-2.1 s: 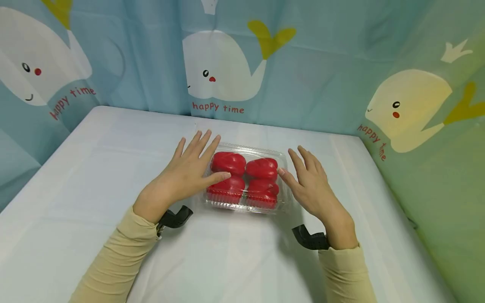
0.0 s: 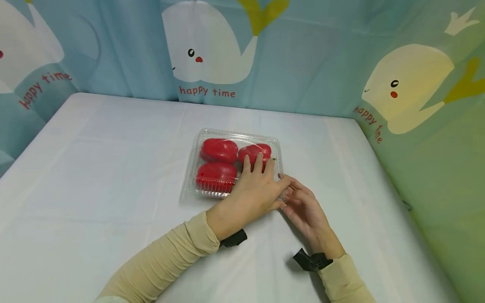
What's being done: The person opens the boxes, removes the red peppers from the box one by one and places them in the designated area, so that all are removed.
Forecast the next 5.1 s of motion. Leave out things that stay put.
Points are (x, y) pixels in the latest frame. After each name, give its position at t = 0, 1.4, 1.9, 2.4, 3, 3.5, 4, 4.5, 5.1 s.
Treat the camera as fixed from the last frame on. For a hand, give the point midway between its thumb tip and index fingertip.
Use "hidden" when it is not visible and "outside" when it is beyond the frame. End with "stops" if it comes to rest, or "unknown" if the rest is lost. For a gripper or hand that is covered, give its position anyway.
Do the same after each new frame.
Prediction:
clear plastic clamshell box: (237, 166) (238, 166) (238, 166) (239, 165) (245, 160) (242, 152) (240, 147) (240, 145) (239, 151)
left hand: (293, 191) (292, 181) (290, 182) (292, 184) (250, 154) (226, 115) (214, 98) (211, 112) (213, 118)

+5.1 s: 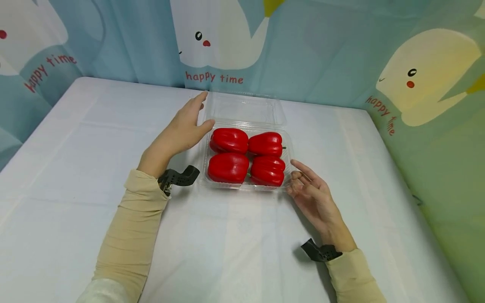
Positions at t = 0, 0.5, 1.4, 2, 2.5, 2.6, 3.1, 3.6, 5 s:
left hand: (221, 107) (228, 147) (229, 156) (228, 156) unknown
right hand: (304, 175) (307, 172) (288, 141) (274, 144) (268, 142) (267, 141) (268, 143) (273, 137) (274, 136)

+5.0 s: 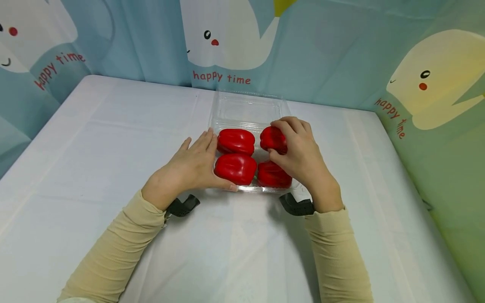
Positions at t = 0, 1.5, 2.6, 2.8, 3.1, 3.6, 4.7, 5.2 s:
red bell pepper: (275, 140) (322, 135) (314, 148) stops
right hand: (282, 137) (330, 132) (323, 142) (325, 141) (326, 136) (302, 146) (270, 177) (271, 175)

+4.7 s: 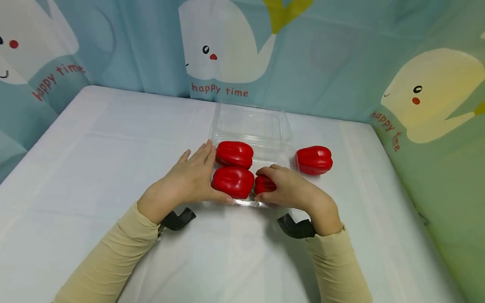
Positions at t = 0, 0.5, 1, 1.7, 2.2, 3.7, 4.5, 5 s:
red bell pepper: (270, 185) (271, 185) (271, 180) (284, 167) (301, 158) (352, 153) (349, 164) (348, 165)
right hand: (266, 189) (268, 188) (270, 182) (284, 166) (302, 155) (355, 147) (356, 160) (351, 163)

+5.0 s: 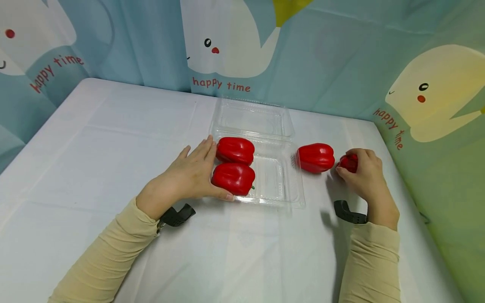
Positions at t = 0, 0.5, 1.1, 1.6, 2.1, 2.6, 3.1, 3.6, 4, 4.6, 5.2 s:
right hand: (354, 161) (355, 163) (356, 161) (352, 157) (354, 149) (345, 141) (312, 144) (298, 147) (282, 153) (250, 171) (239, 180)

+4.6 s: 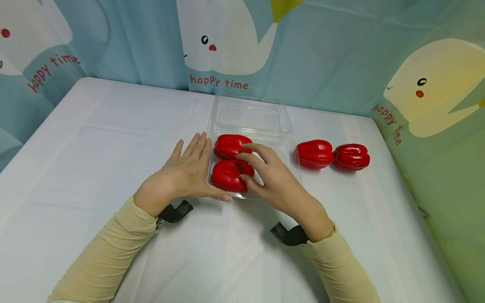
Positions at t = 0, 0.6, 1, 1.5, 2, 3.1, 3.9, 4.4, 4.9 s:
large red bell pepper: (232, 176) (231, 175) (232, 176) (233, 175) (235, 174) (238, 173) (244, 172) (251, 170) (258, 167)
right hand: (248, 168) (238, 177) (239, 176) (241, 176) (244, 173) (245, 172) (253, 167) (258, 163) (267, 159)

